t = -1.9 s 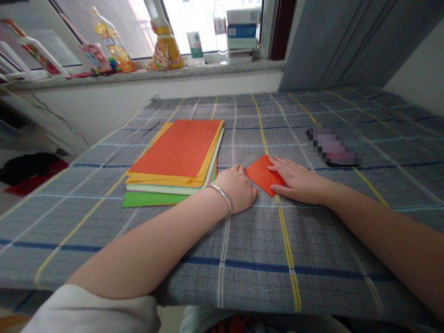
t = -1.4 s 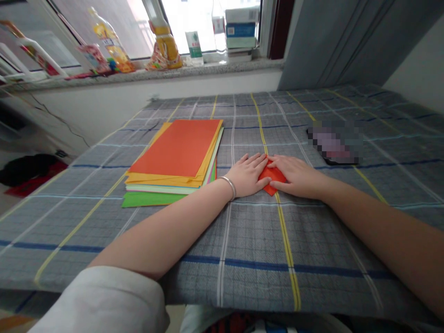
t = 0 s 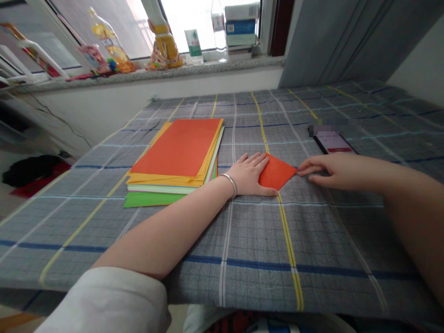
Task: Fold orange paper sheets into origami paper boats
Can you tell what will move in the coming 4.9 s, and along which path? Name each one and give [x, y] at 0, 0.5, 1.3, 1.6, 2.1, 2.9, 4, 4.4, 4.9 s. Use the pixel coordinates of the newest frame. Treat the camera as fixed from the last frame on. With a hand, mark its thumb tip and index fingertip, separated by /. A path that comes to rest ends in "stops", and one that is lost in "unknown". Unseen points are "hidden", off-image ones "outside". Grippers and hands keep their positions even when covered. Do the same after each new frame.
left hand: [278, 194]/[270, 159] [269, 198]/[271, 164] [263, 185]/[263, 185] [263, 182]/[261, 182] [260, 178]/[258, 178] [253, 168]/[251, 174] [266, 177]/[264, 166] [268, 178]/[265, 149] [265, 172]/[267, 151]
right hand: [308, 178]/[298, 174] [285, 184]/[277, 182] [279, 189]/[271, 185] [279, 188]/[273, 183] [277, 180]/[272, 180] [288, 168]/[290, 172] [284, 175]/[284, 174] [277, 171]/[273, 171] [276, 173]/[271, 171]

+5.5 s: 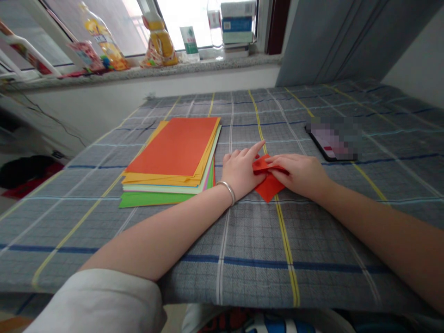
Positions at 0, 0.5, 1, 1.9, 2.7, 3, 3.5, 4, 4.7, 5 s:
folded orange origami paper: [268, 177] [269, 176] [279, 170] [276, 171] [277, 171] [272, 176] [268, 177] stops
left hand: [263, 173]/[264, 143] [261, 169]/[265, 152] [274, 186]/[276, 169] [281, 189]/[274, 168] [267, 176]/[266, 170] [257, 178]/[262, 173] [249, 178]/[246, 179] [244, 171]/[242, 175] [252, 166]/[248, 168] [253, 167]/[253, 164]
right hand: [273, 169]/[266, 168] [274, 171]/[269, 169] [280, 158]/[275, 157] [280, 160]/[274, 151] [285, 165]/[284, 161] [282, 175]/[272, 171] [286, 179]/[283, 180] [289, 173]/[288, 176] [275, 165]/[284, 171] [274, 165]/[281, 168]

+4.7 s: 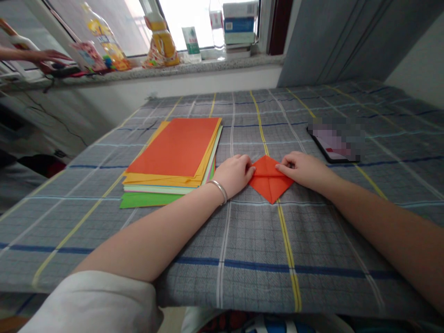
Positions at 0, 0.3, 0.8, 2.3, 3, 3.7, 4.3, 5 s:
folded orange origami paper: [269, 178] [269, 178] [271, 179] [271, 176] [278, 176] [274, 175] [275, 178] [275, 179]
left hand: [253, 168]/[249, 169] [254, 168]/[254, 165] [263, 170]/[256, 165] [261, 159]/[266, 155] [254, 167]/[260, 162] [250, 167]/[244, 173] [264, 170]/[268, 164] [266, 167]/[270, 162]
right hand: [276, 167]/[285, 173] [276, 167]/[282, 170] [275, 164]/[279, 168] [276, 160]/[271, 156] [280, 159]/[276, 158] [278, 161]/[274, 159] stops

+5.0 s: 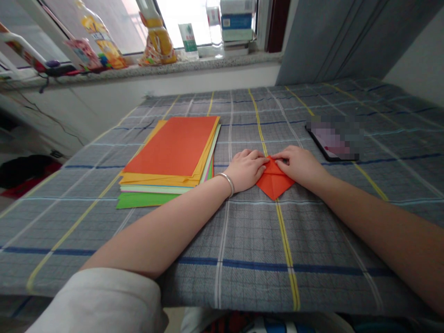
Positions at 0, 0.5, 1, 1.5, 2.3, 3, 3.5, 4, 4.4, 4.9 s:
left hand: [265, 166]/[269, 160] [265, 169]/[270, 155] [269, 169]/[271, 156] [269, 170]/[271, 156] [269, 172]/[271, 157] [268, 172]/[270, 156] [267, 172]/[270, 155] [248, 172]/[256, 156] [246, 171]/[256, 162] [264, 171]/[260, 159]
right hand: [278, 160]/[270, 159] [277, 160]/[271, 159] [270, 168]/[270, 159] [267, 169]/[269, 148] [274, 173]/[274, 144] [296, 175]/[287, 148] [275, 171]/[270, 154] [281, 173]/[272, 154] [285, 175]/[276, 160] [275, 172]/[271, 168]

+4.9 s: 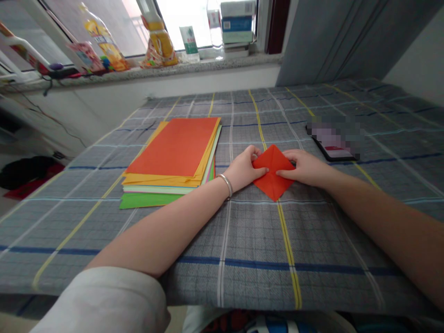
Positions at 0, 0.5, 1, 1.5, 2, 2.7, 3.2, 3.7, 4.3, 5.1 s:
folded orange origami paper: [273, 172] [271, 170] [270, 168] [268, 167] [267, 167] [270, 171] [275, 166] [279, 164] [275, 163] [273, 162]
left hand: [265, 171]/[261, 160] [268, 171]/[263, 163] [266, 169]/[262, 160] [263, 168]/[259, 159] [263, 167]/[258, 158] [263, 174]/[262, 160] [256, 170]/[257, 160] [250, 169]/[255, 157] [256, 160]/[256, 157] [247, 162]/[252, 155]
right hand: [276, 172]/[272, 168] [271, 170]/[269, 152] [281, 168]/[276, 151] [289, 164]/[288, 150] [289, 159]/[285, 148] [272, 169]/[271, 169] [276, 164]/[275, 164] [281, 163]/[281, 162] [280, 163]/[279, 164] [291, 162]/[286, 152]

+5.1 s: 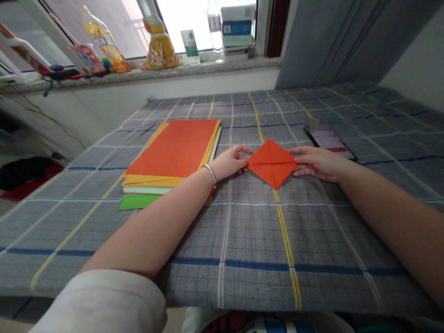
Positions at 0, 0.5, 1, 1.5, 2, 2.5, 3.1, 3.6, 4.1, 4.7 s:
folded orange origami paper: [272, 164] [271, 160] [269, 159] [270, 157] [274, 153] [272, 160] [273, 150] [273, 152] [268, 173] [269, 174]
left hand: [247, 163]/[252, 156] [273, 174]/[273, 161] [268, 170]/[272, 165] [273, 168]/[275, 166] [271, 169]/[270, 172] [259, 160]/[258, 162] [252, 151]/[252, 150] [248, 148]/[249, 144] [246, 165]/[254, 164] [252, 167]/[255, 164]
right hand: [290, 163]/[285, 154] [280, 162]/[287, 158] [275, 164]/[281, 161] [282, 163]/[280, 164] [287, 161]/[284, 154] [285, 165]/[284, 166] [296, 148]/[292, 147] [293, 143]/[296, 143] [286, 170]/[279, 166] [282, 170]/[272, 167]

